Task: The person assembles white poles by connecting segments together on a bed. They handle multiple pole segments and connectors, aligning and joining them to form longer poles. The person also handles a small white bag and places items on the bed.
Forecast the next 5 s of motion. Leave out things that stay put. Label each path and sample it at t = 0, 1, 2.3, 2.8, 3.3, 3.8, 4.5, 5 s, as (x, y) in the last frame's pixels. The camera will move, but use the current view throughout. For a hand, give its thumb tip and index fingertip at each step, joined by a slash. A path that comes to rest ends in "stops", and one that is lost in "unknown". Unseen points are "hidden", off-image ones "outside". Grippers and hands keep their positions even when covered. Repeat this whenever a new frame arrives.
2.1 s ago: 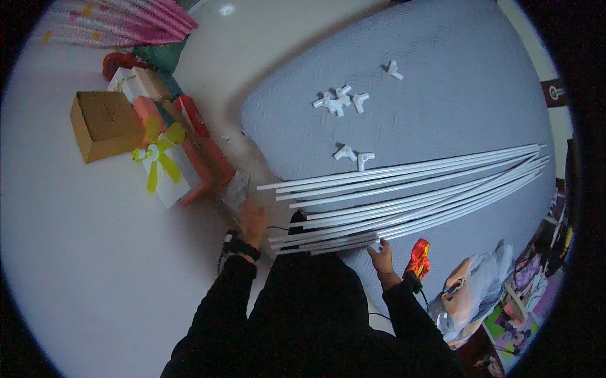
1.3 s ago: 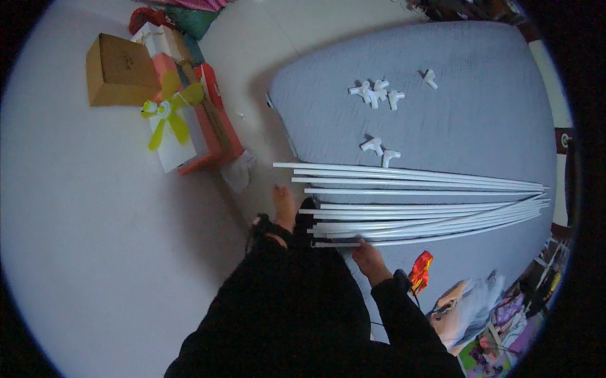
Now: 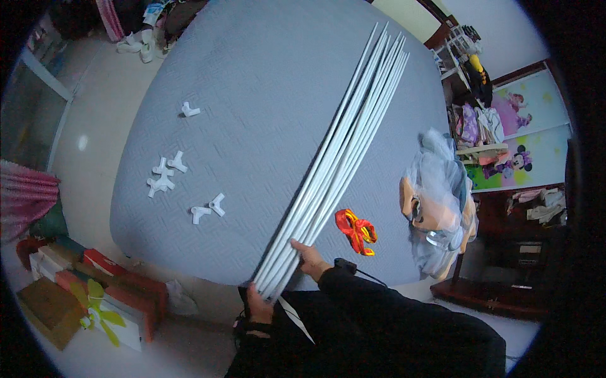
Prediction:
bundle of long white poles: (339, 161) (353, 154) (386, 105) stops
left hand: (252, 284)/(260, 279) (249, 330)/(249, 332) (139, 377)/(146, 371) (79, 338)/(87, 336) (26, 268)/(32, 267) (20, 182)/(26, 185) (55, 90)/(57, 94) (158, 14)/(159, 17)
right hand: (292, 241)/(292, 237) (319, 244)/(340, 228) (228, 311)/(235, 302) (146, 249)/(154, 243) (106, 184)/(115, 184) (91, 136)/(99, 137) (149, 48)/(153, 54) (219, 18)/(234, 15)

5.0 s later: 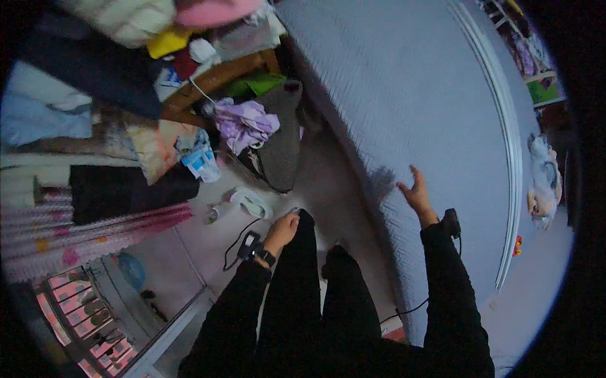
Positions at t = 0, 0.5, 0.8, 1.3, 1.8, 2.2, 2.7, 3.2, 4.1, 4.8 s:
white three-way connector: hidden hidden hidden hidden (343, 241) (366, 293) (377, 344) (404, 365) (428, 317) hidden
left hand: (296, 221)/(296, 218) (307, 200)/(305, 195) (298, 177)/(294, 170) (308, 200)/(307, 197) (324, 260)/(329, 253) (355, 314)/(365, 304) (379, 365)/(382, 366) outside (450, 329)/(446, 326) (448, 313)/(467, 297)
right hand: (400, 183)/(411, 166) (401, 171)/(407, 158) (403, 177)/(414, 163) (405, 178)/(412, 165) (388, 172)/(394, 162) (375, 285)/(360, 281) (393, 363)/(383, 353) outside/(414, 372) (436, 321)/(433, 318) (417, 329)/(415, 330)

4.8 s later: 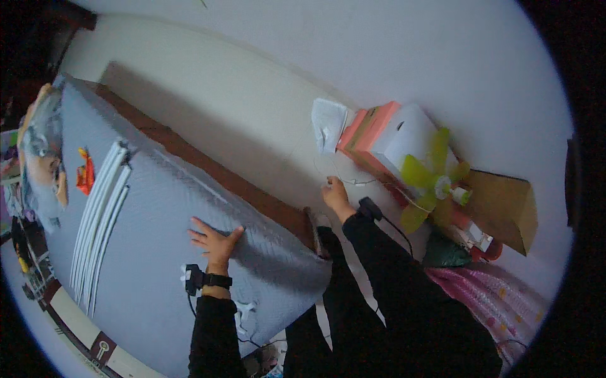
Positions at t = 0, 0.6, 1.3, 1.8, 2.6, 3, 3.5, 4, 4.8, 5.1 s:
white drawstring bag: (329, 124) (327, 121) (323, 157) (304, 349) outside outside outside outside outside (281, 374)
left hand: (241, 232)/(193, 222) (249, 249)/(190, 238) (249, 230)/(194, 224) (290, 342)/(288, 320) outside outside outside outside outside outside
right hand: (320, 186)/(327, 179) (315, 147)/(321, 142) (367, 168)/(350, 156) (362, 313)/(342, 315) outside outside outside outside outside (402, 373)/(381, 366)

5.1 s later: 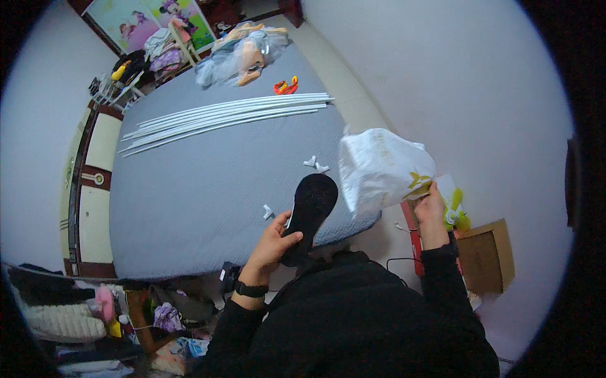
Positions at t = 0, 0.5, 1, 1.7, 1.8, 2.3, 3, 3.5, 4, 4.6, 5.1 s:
white drawstring bag: (381, 170) (369, 184) (351, 202) (294, 214) (281, 210) (247, 202) (261, 213) (279, 233) (279, 211) (281, 210) (278, 222)
black insoles: (309, 215) (306, 214) (258, 242) (239, 230) stops
left hand: (303, 235)/(300, 213) (306, 232)/(303, 213) (264, 246)/(257, 245) (250, 235)/(247, 220) (250, 222)/(252, 214) (242, 213)/(238, 210) (242, 225)/(239, 225) (269, 241)/(266, 241) (273, 220)/(269, 219) (277, 221)/(274, 221) (269, 231)/(267, 231)
right hand: (433, 181)/(424, 176) (418, 176)/(410, 172) (386, 177)/(379, 177) (330, 193)/(325, 194) (332, 198)/(326, 199) (301, 203)/(304, 202) (278, 204)/(273, 186) (317, 217)/(316, 187) (321, 201)/(313, 194) (289, 213)/(282, 204) (311, 207)/(303, 203)

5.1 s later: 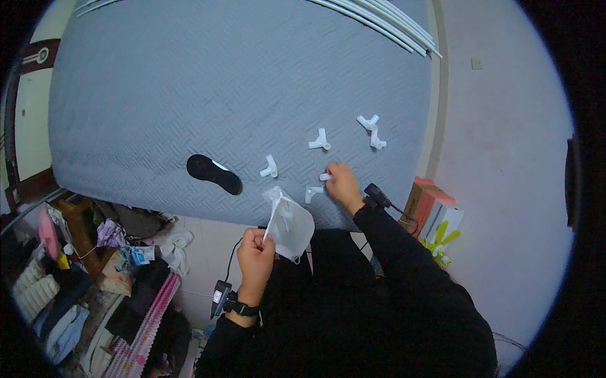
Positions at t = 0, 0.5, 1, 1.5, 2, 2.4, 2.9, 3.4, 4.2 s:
white drawstring bag: (288, 225) (287, 220) (290, 221) (292, 218) (294, 219) (291, 223) (292, 217) (295, 215) (297, 207)
white three-way connector: (312, 193) (312, 193) (307, 194) (322, 204) hidden hidden hidden hidden hidden
white three-way connector: (270, 168) (270, 168) (270, 168) (270, 168) (270, 168) (270, 163) (312, 159) hidden hidden
white three-way connector: (320, 141) (320, 141) (320, 141) (320, 141) (319, 139) (277, 183) (317, 181) hidden hidden
white three-way connector: (327, 177) (315, 180) (319, 188) (325, 202) hidden hidden hidden hidden hidden
white three-way connector: (377, 140) (377, 140) (377, 140) (377, 140) (377, 140) (377, 140) (377, 140) (377, 140) (305, 225)
white three-way connector: (368, 123) (368, 123) (368, 123) (368, 123) (368, 123) (368, 123) (368, 123) (368, 123) (296, 214)
left hand: (270, 235)/(267, 236) (268, 229)/(265, 230) (269, 231)/(266, 231) (275, 229)/(271, 229) (275, 233)/(272, 234) (270, 238)/(267, 239) (273, 231)/(269, 232) (272, 230)/(269, 231) (284, 228)/(280, 230)
right hand: (330, 183)/(323, 171) (318, 191)/(312, 186) (319, 191)/(308, 182) (320, 216)/(323, 193) (319, 154)/(317, 144) (278, 179)/(265, 171) (303, 190)/(303, 170) (347, 154)/(357, 131) (308, 234)/(305, 222)

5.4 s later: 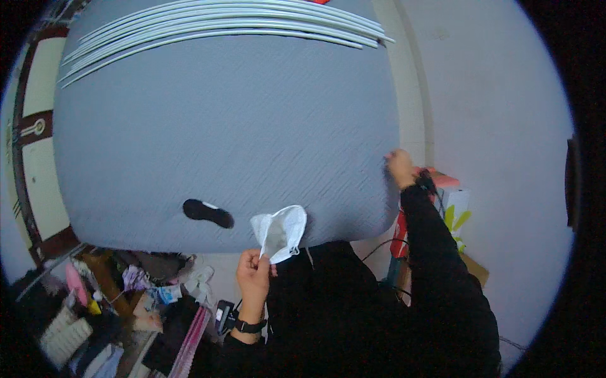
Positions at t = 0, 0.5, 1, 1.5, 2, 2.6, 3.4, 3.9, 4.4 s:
white drawstring bag: (281, 232) (289, 248) (245, 307) (212, 334) (225, 344) (198, 369) (201, 359) (257, 360) (255, 358)
left hand: (266, 256)/(264, 256) (271, 284)/(267, 280) (265, 333)/(262, 327) (227, 344)/(223, 333) (200, 318)/(197, 310) (162, 360)/(161, 356) (120, 342)/(125, 340) outside outside
right hand: (387, 157)/(390, 159) (309, 278)/(304, 221) (272, 328)/(264, 316) (256, 361)/(249, 355) (267, 377)/(259, 374) (282, 374)/(271, 376) (391, 307)/(389, 308) (255, 340)/(239, 328) (279, 329)/(267, 314)

